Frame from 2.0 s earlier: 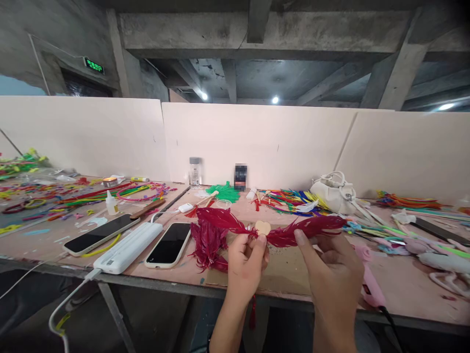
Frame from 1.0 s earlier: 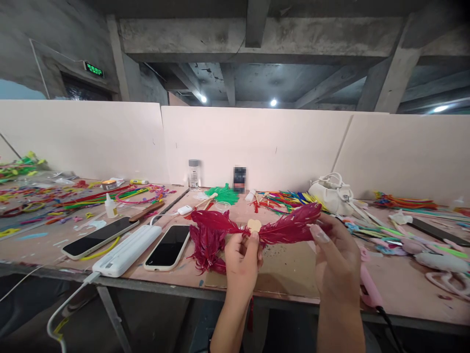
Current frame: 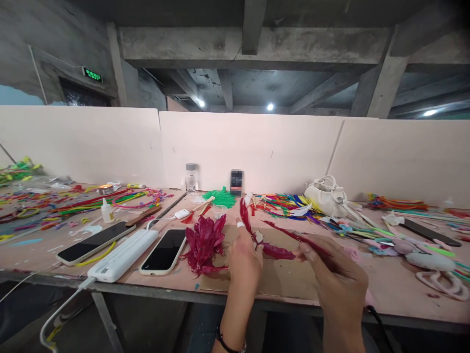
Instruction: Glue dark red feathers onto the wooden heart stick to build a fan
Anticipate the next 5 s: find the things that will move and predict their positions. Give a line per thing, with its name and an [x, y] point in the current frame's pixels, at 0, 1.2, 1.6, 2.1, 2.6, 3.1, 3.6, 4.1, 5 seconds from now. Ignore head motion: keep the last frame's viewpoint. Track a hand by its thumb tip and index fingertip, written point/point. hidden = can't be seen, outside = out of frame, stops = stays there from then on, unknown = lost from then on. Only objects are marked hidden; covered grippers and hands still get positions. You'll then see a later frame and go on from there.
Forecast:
dark red feather: [301, 240] [285, 276] [284, 266] [267, 268] [254, 261] [248, 264] [241, 268] stops
pink hot glue gun: [355, 282] [355, 282] [355, 282] [355, 282] [355, 282] [370, 267] [349, 275] [330, 281] [328, 281]
left hand: [258, 245]/[248, 224] [290, 276]/[284, 299] [282, 268]/[283, 259] [283, 263]/[286, 281] [274, 249]/[279, 262] [267, 251]/[272, 261] [259, 254]/[263, 267] [258, 257]/[263, 268] [257, 259]/[262, 265]
right hand: [301, 245]/[302, 239] [293, 263]/[289, 263] [283, 263]/[281, 266] [289, 252]/[286, 257] [348, 263]/[363, 261] [345, 271]/[335, 269] unknown

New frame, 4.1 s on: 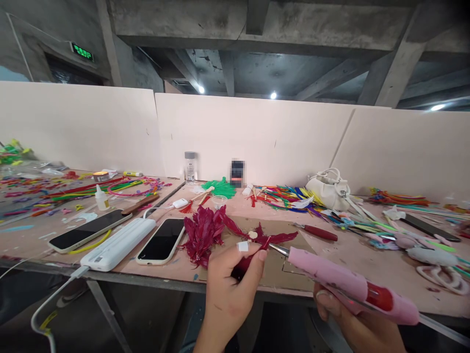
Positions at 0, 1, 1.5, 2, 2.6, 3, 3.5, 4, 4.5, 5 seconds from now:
dark red feather: [245, 264] [244, 264] [244, 264] [245, 264] [245, 265] [238, 262] [248, 250] [253, 250] [258, 268] [339, 240]
pink hot glue gun: [345, 281] [343, 280] [345, 280] [345, 280] [346, 279] [344, 247] [354, 254] [365, 257] stops
left hand: [261, 251]/[266, 262] [260, 253]/[265, 259] [260, 254]/[265, 258] [260, 253]/[266, 259] [262, 255]/[267, 265] [257, 250]/[262, 253] [255, 245]/[255, 237] [262, 243]/[254, 223] [251, 243]/[256, 230] [250, 251]/[251, 254]
right hand: [314, 286]/[326, 316] [314, 284]/[320, 315] [314, 283]/[320, 316] [317, 281]/[322, 316] [316, 279]/[321, 313] [332, 257]/[331, 268] [347, 257]/[351, 274] [349, 276]/[348, 262] [285, 251]/[266, 248] [307, 245]/[308, 247]

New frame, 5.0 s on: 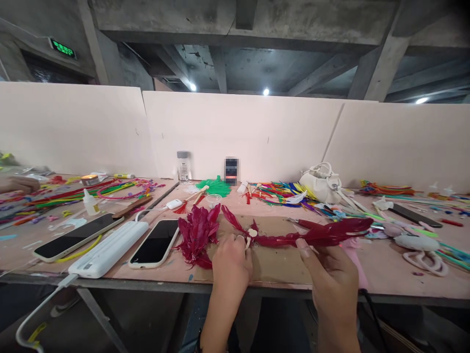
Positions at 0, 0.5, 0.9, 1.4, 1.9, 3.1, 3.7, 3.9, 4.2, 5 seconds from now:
wooden heart stick with red feathers and tassel: [252, 234] [242, 207] [246, 216] [266, 231] [267, 233] [265, 234] [262, 235] [261, 235] [260, 234] [270, 238]
dark red feather: [329, 233] [322, 246] [319, 256] [335, 251] [330, 249] [324, 247] [314, 244] [306, 252] [305, 255] [327, 265]
left hand: [244, 249]/[246, 251] [243, 229]/[239, 222] [248, 230]/[245, 234] [265, 246]/[258, 250] [265, 249]/[260, 254] [263, 245]/[261, 255] [263, 239]/[255, 259] [261, 239]/[254, 258] [262, 239]/[254, 255] [269, 243]/[265, 265]
right hand: [298, 240]/[300, 242] [300, 253]/[297, 253] [296, 260]/[295, 252] [308, 250]/[318, 256] [303, 250]/[312, 252] [298, 245]/[311, 246] [294, 244]/[306, 244] [307, 241]/[313, 243] [329, 240]/[331, 239] [273, 246]/[270, 253]

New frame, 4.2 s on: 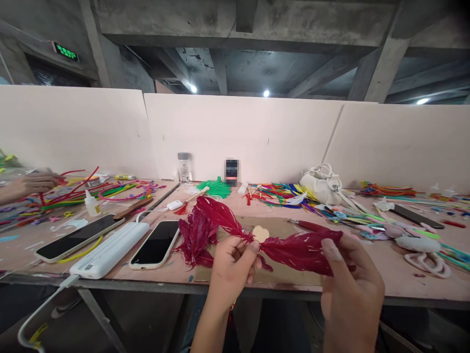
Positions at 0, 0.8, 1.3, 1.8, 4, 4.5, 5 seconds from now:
wooden heart stick with red feathers and tassel: [260, 235] [270, 239] [266, 237] [262, 234] [261, 233] [260, 235] [250, 238]
dark red feather: [305, 256] [327, 266] [322, 264] [313, 255] [304, 242] [305, 245] [293, 241]
left hand: [262, 240]/[254, 256] [269, 244]/[265, 266] [267, 243]/[262, 263] [263, 239]/[259, 257] unknown
right hand: [329, 241]/[331, 240] [273, 247]/[270, 254] [270, 244]/[270, 247] [269, 242]/[266, 244] [265, 233]/[266, 238] [267, 238]/[265, 244] [257, 241]/[259, 243]

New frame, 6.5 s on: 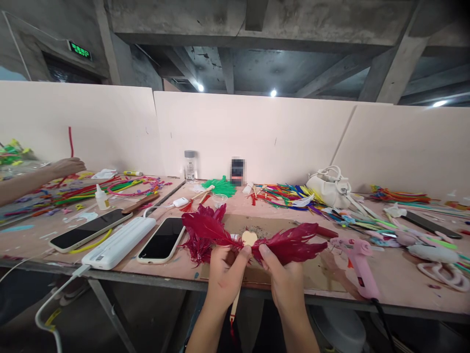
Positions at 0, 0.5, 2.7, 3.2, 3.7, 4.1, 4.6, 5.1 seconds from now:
wooden heart stick with red feathers and tassel: [249, 240] [247, 239] [269, 235] [262, 237] [259, 242] [252, 243] stops
dark red feather: [292, 252] [284, 252] [312, 240] [308, 239] [305, 240] [293, 246] stops
left hand: [251, 245]/[250, 250] [249, 245]/[247, 256] [114, 258]/[100, 264] [160, 246]/[155, 242] [266, 249]/[262, 243] [258, 249]/[253, 248] [253, 247]/[245, 246] [253, 249]/[243, 244]
right hand: [261, 244]/[263, 248] [301, 239]/[304, 239] [280, 236]/[283, 241] [275, 237]/[275, 243] [272, 242]/[272, 245] [286, 238]/[288, 238] [295, 240]/[294, 234] [268, 244]/[273, 247]

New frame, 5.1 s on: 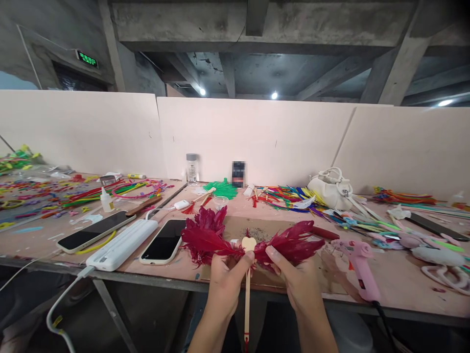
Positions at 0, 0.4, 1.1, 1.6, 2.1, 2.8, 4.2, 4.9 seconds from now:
wooden heart stick with red feathers and tassel: [249, 245] [254, 250] [256, 240] [253, 225] [249, 229] [244, 227] [193, 230] [155, 232]
dark red feather: [269, 269] [269, 269] hidden hidden hidden hidden [257, 256] [258, 249]
left hand: [252, 250]/[243, 245] [260, 255]/[252, 253] [259, 236]/[246, 227] [254, 232]/[250, 235] [252, 231]/[248, 231] [248, 229]/[243, 236] [203, 228]/[201, 241] [165, 232]/[164, 248]
right hand: [267, 245]/[272, 248] [287, 244]/[292, 239] [258, 269]/[256, 279] [249, 273]/[239, 280] [246, 279]/[236, 281] [245, 276]/[240, 284] [270, 262]/[269, 262] [281, 255]/[276, 264]

